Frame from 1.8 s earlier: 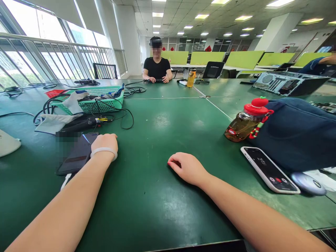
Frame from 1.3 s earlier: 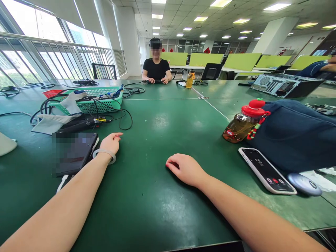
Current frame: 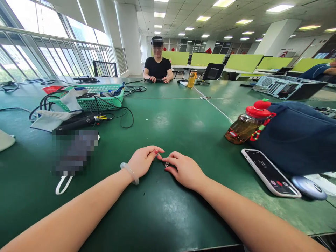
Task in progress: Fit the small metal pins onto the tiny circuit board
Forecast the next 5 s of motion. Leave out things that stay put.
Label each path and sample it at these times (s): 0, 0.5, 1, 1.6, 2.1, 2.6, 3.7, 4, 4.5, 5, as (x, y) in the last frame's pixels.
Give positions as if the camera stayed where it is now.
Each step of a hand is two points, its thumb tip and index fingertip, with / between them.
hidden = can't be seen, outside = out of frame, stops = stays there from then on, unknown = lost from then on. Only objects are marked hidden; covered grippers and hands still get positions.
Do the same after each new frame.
left hand: (159, 150)/(164, 153) (159, 157)/(165, 151) (160, 157)/(164, 149) (166, 161)/(169, 152) (168, 164)/(172, 154) (165, 163)/(172, 151) (161, 158)/(165, 154) (165, 164)/(165, 156) (169, 166)/(166, 159) (166, 165)/(166, 162)
right hand: (167, 168)/(163, 162) (171, 164)/(168, 165) (177, 158)/(168, 159) (171, 159)/(172, 157) (171, 160)/(173, 156) (169, 162)/(172, 154) (174, 161)/(173, 165) (174, 159)/(173, 163) (171, 162)/(169, 164) (169, 164)/(169, 166)

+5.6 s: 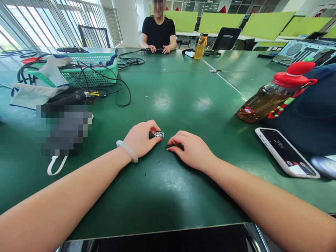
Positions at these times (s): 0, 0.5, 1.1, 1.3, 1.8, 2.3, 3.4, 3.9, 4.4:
tiny circuit board: (159, 134) (165, 140) (157, 132) (159, 134) (166, 138) (165, 137) (163, 134) (165, 137) (166, 137)
left hand: (162, 138)/(160, 134) (166, 145)/(164, 140) (160, 137)/(156, 132) (162, 139)/(158, 134) (170, 144)/(163, 138) (169, 141)/(162, 138) (166, 139)/(162, 134) (168, 142)/(164, 136) (168, 142)/(165, 136)
right hand: (170, 147)/(170, 147) (173, 141)/(172, 144) (170, 147)/(167, 146) (169, 146)/(168, 148) (175, 140)/(174, 141) (175, 141)/(167, 137) (174, 144)/(173, 146) (174, 139)/(171, 142) (173, 138)/(171, 141)

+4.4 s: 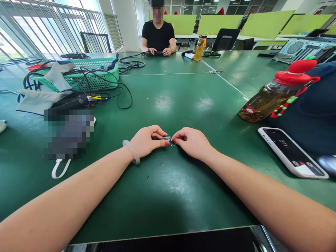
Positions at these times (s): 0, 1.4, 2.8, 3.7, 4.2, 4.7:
tiny circuit board: (167, 139) (168, 141) hidden hidden hidden (166, 129)
right hand: (175, 139)/(173, 142) (176, 140)/(173, 140) (169, 124)/(167, 128) (166, 139)/(166, 137) (170, 132)/(169, 135) (169, 132)/(170, 124)

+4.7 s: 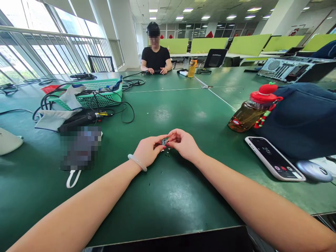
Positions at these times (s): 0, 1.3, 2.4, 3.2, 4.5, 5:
left hand: (165, 147)/(169, 137) (166, 147)/(166, 142) (166, 149)/(161, 143) (166, 148)/(163, 142) (167, 149)/(164, 142) (168, 151)/(164, 145)
right hand: (168, 144)/(168, 137) (170, 146)/(169, 147) (168, 146)/(168, 148) (167, 145)/(167, 148) (170, 143)/(170, 146) (169, 144)/(164, 144)

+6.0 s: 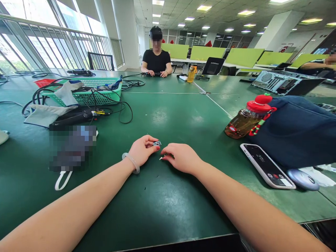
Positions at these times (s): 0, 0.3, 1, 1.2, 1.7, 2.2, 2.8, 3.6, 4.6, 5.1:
tiny circuit board: (157, 143) (158, 147) (161, 151) (161, 152) (162, 151) (163, 152) (161, 151) (162, 151) (161, 147) (160, 147)
left hand: (161, 148)/(158, 142) (162, 151)/(160, 145) (166, 157)/(161, 151) (166, 157)/(162, 151) (166, 158)/(163, 152) (166, 157)/(162, 151) (166, 156)/(162, 151) (166, 156)/(163, 150) (165, 153)/(162, 147) (164, 149)/(162, 145)
right hand: (164, 156)/(163, 156) (165, 156)/(167, 157) (167, 150)/(165, 151) (167, 150)/(165, 153) (167, 150)/(166, 152) (167, 149)/(165, 153) (165, 151)/(165, 153) (165, 153)/(167, 152) (166, 148)/(165, 148) (166, 147)/(163, 148)

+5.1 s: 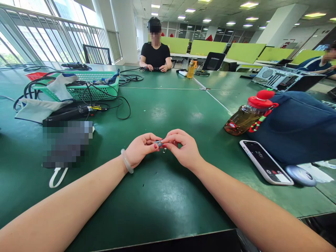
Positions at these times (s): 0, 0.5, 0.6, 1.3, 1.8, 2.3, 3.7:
small metal pin: (164, 151) hidden hidden hidden hidden (165, 146) (166, 142)
right hand: (164, 144)/(162, 145) (166, 152)/(165, 151) (166, 152)/(167, 153) (164, 147)/(165, 149) (164, 148)/(166, 149) (170, 147)/(170, 148) (166, 144)/(165, 143)

